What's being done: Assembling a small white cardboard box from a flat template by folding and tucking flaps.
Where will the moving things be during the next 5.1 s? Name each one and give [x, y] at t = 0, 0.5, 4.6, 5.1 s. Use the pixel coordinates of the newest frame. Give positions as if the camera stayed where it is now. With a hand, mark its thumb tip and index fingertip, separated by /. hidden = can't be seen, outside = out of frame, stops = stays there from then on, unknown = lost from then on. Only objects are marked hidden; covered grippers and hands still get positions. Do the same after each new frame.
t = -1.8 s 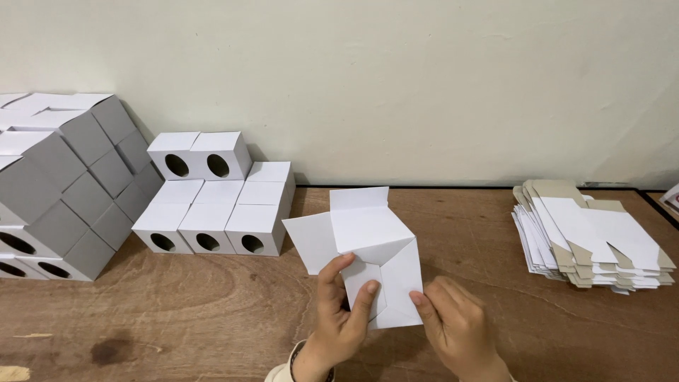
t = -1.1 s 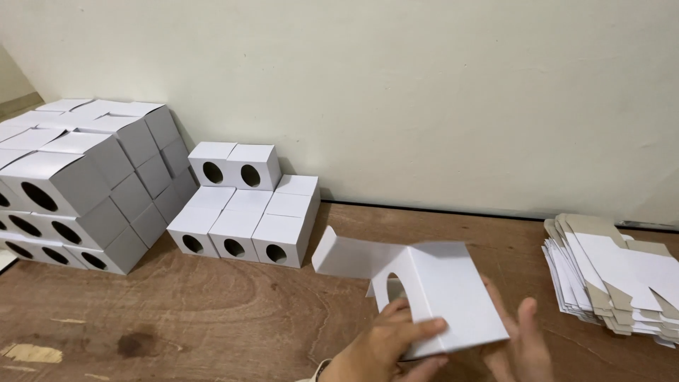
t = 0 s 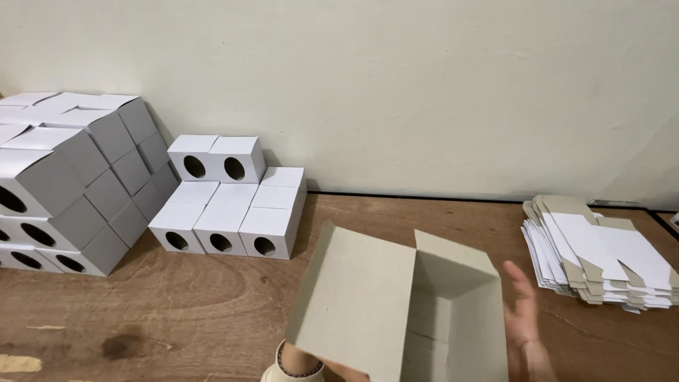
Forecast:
white cardboard box with oval window: [446, 316] [467, 272] [436, 352] [424, 354]
left hand: [376, 380]/[395, 311] [391, 285]/[393, 249] outside outside
right hand: [503, 287]/[503, 264] [499, 312]/[537, 270] unknown

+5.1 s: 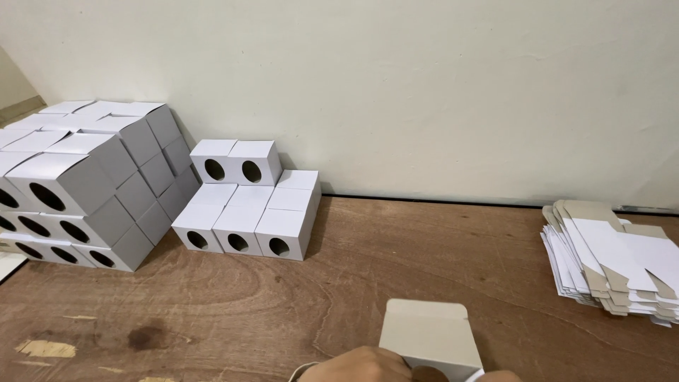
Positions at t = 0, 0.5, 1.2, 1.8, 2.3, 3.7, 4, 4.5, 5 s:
white cardboard box with oval window: [433, 359] [439, 351] [444, 302] [425, 299] [451, 330] [433, 344] [435, 344] [437, 349] [445, 352]
left hand: outside outside/[445, 344] [439, 360]/[427, 281] [404, 365]/[389, 287] outside/[410, 319] outside/[425, 335] outside/[427, 336] outside/[428, 333] outside/[428, 336]

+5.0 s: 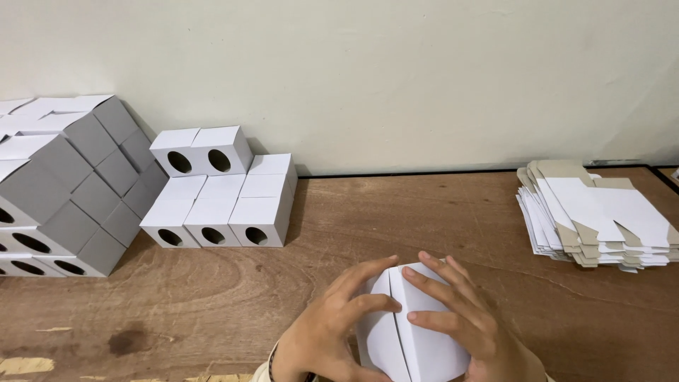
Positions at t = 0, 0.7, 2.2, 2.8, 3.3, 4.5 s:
white cardboard box with oval window: [414, 324] [414, 322] [399, 283] [417, 318] [416, 317] [422, 310]
left hand: outside/[397, 310] outside/[400, 311] [399, 355]/[373, 277] [384, 341]/[363, 299] [395, 364]/[384, 331] [384, 363]/[385, 353]
right hand: outside/[409, 322] outside/[409, 326] [399, 357]/[407, 291] [471, 338]/[443, 291] [449, 345]/[452, 328] [447, 361]/[443, 362]

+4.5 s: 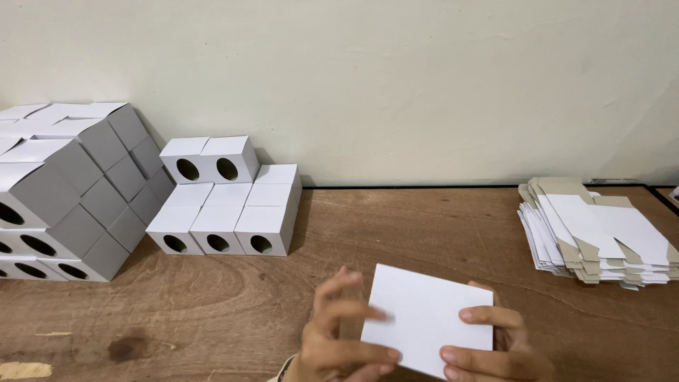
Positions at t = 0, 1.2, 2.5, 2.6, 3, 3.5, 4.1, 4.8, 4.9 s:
white cardboard box with oval window: [429, 320] [417, 316] [402, 323] [403, 323] [399, 319] [396, 316] [435, 283] [388, 305] [376, 292]
left hand: [392, 372]/[392, 362] [414, 344]/[407, 334] [417, 350]/[399, 354] [415, 356]/[397, 352] [405, 350]/[387, 350] [395, 343]/[373, 348] [390, 321]/[388, 302] [366, 275]/[364, 270] [340, 256]/[342, 256]
right hand: [453, 372]/[449, 373] [438, 346]/[429, 327] [417, 353]/[416, 350] [414, 358]/[416, 347] [424, 351]/[416, 340] [437, 339]/[424, 326] [466, 328]/[457, 311] [417, 325]/[432, 261] [405, 375]/[407, 283]

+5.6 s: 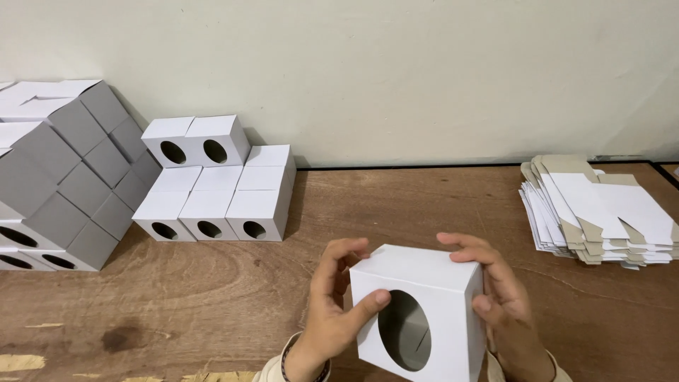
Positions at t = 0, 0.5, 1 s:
white cardboard box with oval window: [418, 313] [422, 308] [396, 268]
left hand: [385, 292]/[366, 244] [396, 314]/[377, 244] [351, 327]/[317, 262]
right hand: [477, 296]/[453, 261] [460, 309]/[444, 274] [450, 301]/[478, 237]

